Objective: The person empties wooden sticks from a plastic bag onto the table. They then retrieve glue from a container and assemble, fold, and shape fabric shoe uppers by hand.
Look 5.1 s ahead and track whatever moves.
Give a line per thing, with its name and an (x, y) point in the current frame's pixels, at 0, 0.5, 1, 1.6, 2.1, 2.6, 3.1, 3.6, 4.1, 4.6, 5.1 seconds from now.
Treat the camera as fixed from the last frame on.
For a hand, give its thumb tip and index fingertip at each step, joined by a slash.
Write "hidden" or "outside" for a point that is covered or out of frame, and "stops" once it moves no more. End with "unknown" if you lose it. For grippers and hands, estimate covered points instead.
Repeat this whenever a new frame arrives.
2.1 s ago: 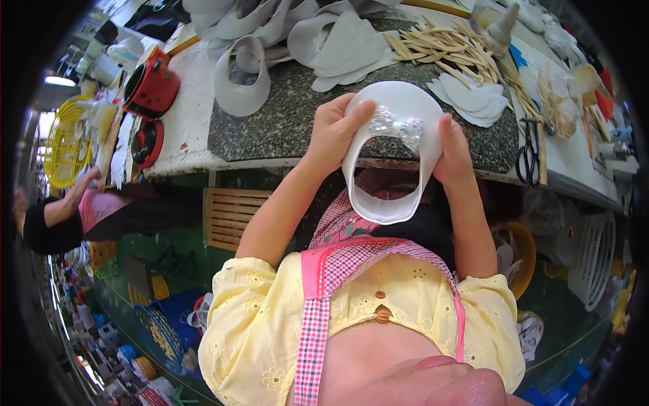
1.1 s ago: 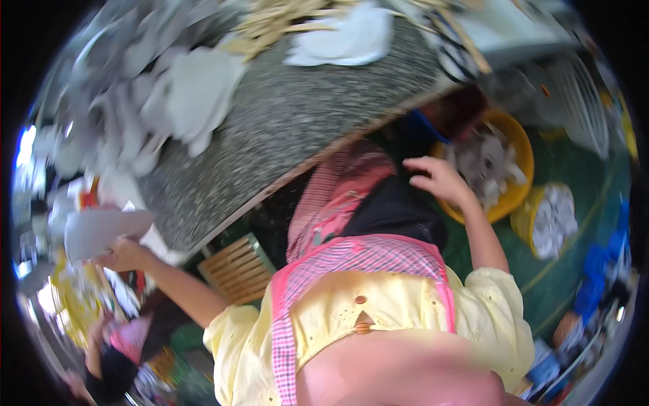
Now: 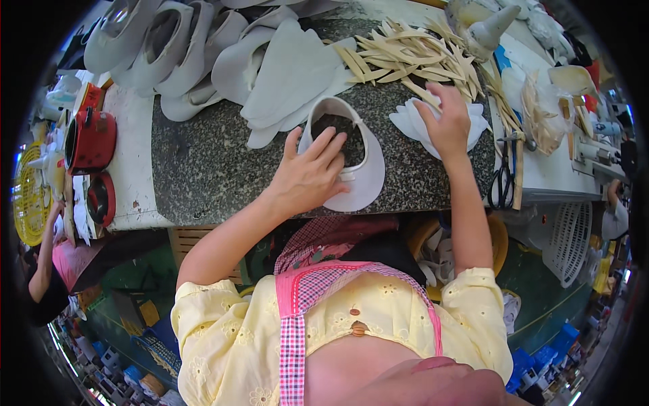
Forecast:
white shoe upper with jeweled bow: (350, 162) (343, 155) (343, 155) (343, 155) (343, 155) (339, 157) (339, 154) (346, 150) (376, 144) (380, 248) (373, 190)
small white crescent fabric piece: hidden hidden (445, 114) (486, 152) (367, 208) (352, 184) (349, 184) (356, 176) hidden hidden hidden
left hand: (337, 186)/(333, 166) (406, 146)/(409, 133) (420, 108)/(409, 105) (415, 136)/(420, 114) (349, 214)/(345, 204) (332, 186)/(323, 180) (332, 191)/(315, 170) (328, 180)/(343, 158) (324, 192)/(343, 182) (299, 220)/(373, 214) (343, 184)/(351, 164)
right hand: (419, 98)/(430, 85) (454, 73)/(458, 70) (413, 124)/(428, 117) (497, 171)/(496, 178) (390, 206)/(394, 200) (375, 177)/(381, 168) (373, 178)/(380, 171) (397, 160)/(411, 156) (406, 164)/(392, 147) (429, 195)/(400, 195) (386, 179)/(393, 166)

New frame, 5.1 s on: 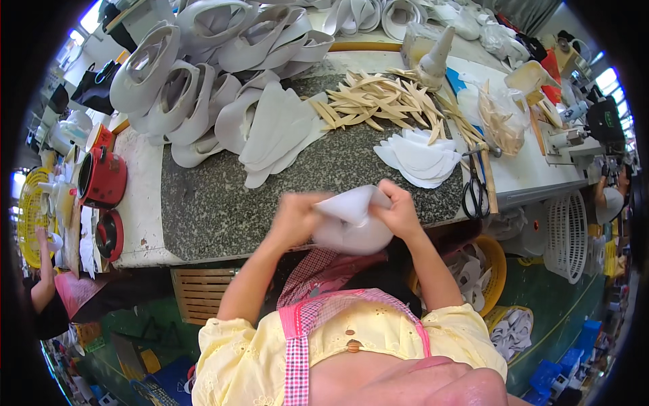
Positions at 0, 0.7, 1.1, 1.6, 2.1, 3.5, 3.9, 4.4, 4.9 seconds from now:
white shoe upper with jeweled bow: (352, 218) (356, 183) (338, 156) (337, 168) (353, 148) (339, 181) stops
long pale gray heel stiffener: hidden hidden hidden hidden hidden (271, 128) (275, 126) (277, 121) (175, 140)
left hand: (327, 218)/(331, 200) (318, 197)/(331, 164) (339, 190)/(323, 155) (288, 147)/(296, 149) (317, 163)/(316, 151) (240, 155)/(252, 136) (250, 163)/(256, 154) (258, 166)/(254, 160) (50, 199)/(53, 194)
right hand: (364, 209)/(368, 197) (343, 185)/(340, 170) (349, 162)/(338, 150) (332, 179)/(330, 171) (362, 184)/(351, 166) (356, 212)/(356, 200) (265, 208)/(266, 162) unknown

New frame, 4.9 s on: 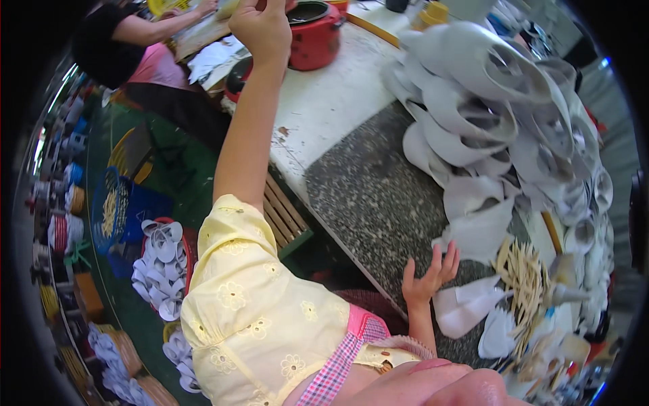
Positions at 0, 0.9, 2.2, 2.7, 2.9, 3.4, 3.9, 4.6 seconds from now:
white shoe upper with jeweled bow: (467, 306) (467, 306) (467, 306) (467, 306) (467, 306) (474, 310) (438, 264) (442, 296)
long pale gray heel stiffener: (423, 120) (307, 19) (271, 15) (443, 226) (477, 277) (476, 336) (430, 331) hidden
left hand: outside (310, 19)/(305, 16) (270, 24)/(271, 24) (386, 239)/(390, 237) (434, 317)/(444, 301) (465, 313)/(471, 302) (410, 280)/(417, 284) (408, 281)/(418, 285)
right hand: (415, 258)/(442, 243) (420, 263)/(442, 243) (408, 247)/(429, 224) (430, 240)/(444, 234) (458, 288)/(474, 287) (473, 330)/(477, 329) (438, 330)/(443, 323) (426, 310)/(435, 302)

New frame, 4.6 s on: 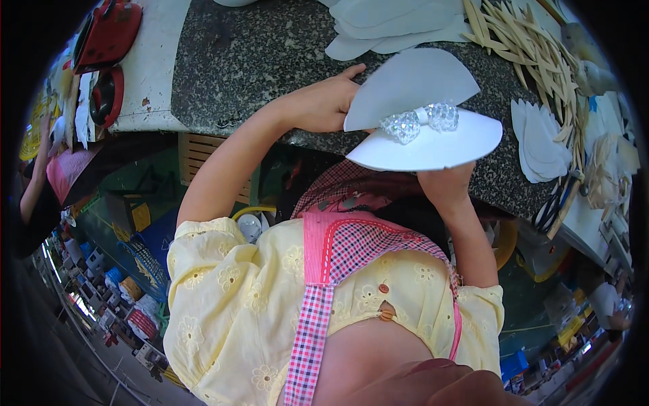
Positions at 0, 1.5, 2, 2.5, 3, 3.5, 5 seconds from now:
white shoe upper with jeweled bow: (421, 117) (442, 99) (455, 99) (450, 112) (387, 91) (369, 107) (440, 120)
left hand: (362, 122)/(380, 118) (379, 133)/(403, 122) (381, 128)/(403, 112) (387, 202)/(405, 201) (345, 157)/(351, 145) (350, 163)/(347, 160) (408, 147)/(390, 63)
right hand: (418, 145)/(420, 129) (439, 121)/(463, 101) (452, 125)/(462, 108) (410, 155)/(411, 128) (392, 129)/(392, 107) (400, 119)/(401, 111) (477, 137)/(481, 115)

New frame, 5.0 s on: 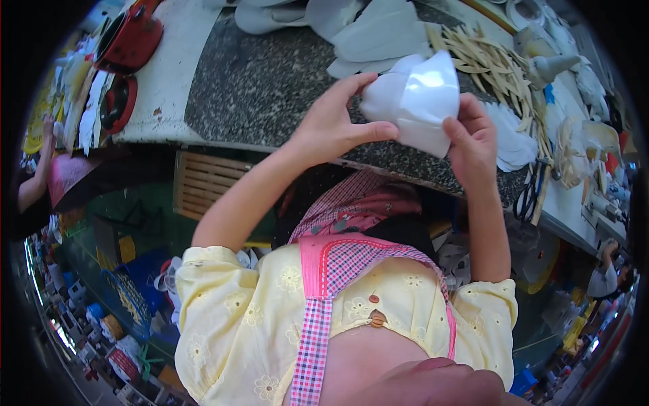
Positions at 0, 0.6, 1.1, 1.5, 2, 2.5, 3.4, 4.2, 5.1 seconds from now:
white shoe upper with jeweled bow: (416, 99) (441, 98) (428, 82) (431, 82) (433, 84) (439, 99) (430, 109) (437, 114) (426, 105)
left hand: (394, 134)/(376, 73) (445, 115)/(419, 75) (399, 118)/(408, 116) (411, 113)/(417, 107) (404, 131)/(414, 128) (399, 152)/(406, 147) (402, 159)/(403, 152) (412, 157)/(419, 148) (406, 144)/(410, 136)
right hand: (446, 116)/(447, 102) (462, 124)/(466, 99) (440, 134)/(441, 129) (424, 117)/(434, 101) (421, 124)/(428, 117) (421, 137)/(424, 126) (430, 136)/(429, 135) (437, 146)/(441, 139) (428, 132)/(435, 131)

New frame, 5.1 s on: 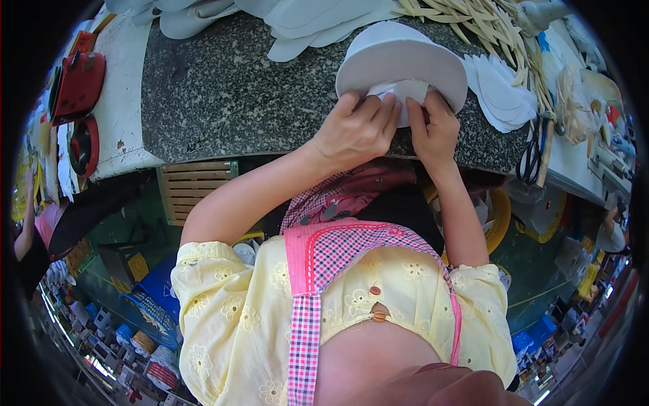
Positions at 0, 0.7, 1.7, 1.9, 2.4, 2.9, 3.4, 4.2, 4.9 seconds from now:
white shoe upper with jeweled bow: (400, 71) (414, 75) (365, 90) (368, 90) (400, 68) (416, 68) (449, 47) (403, 74) (409, 87)
wooden-handled hammer: (546, 150) (546, 150) (546, 150) (546, 150) (546, 150) (546, 150) (546, 150) (522, 176) (470, 129)
left hand: (383, 121)/(386, 111) (375, 133)/(380, 121) (345, 143)/(363, 125) (346, 143)/(359, 123) (356, 96)/(346, 67) (439, 109)/(422, 61) (428, 72)/(424, 46) (364, 114)/(374, 107) (371, 114)/(381, 105)
right hand: (407, 102)/(415, 99) (405, 121)/(403, 105) (404, 132)/(390, 104) (411, 136)/(398, 110) (435, 115)/(426, 83) (450, 108)/(441, 69) (511, 113)/(512, 104) (500, 180)/(500, 162) (451, 140)/(452, 130)

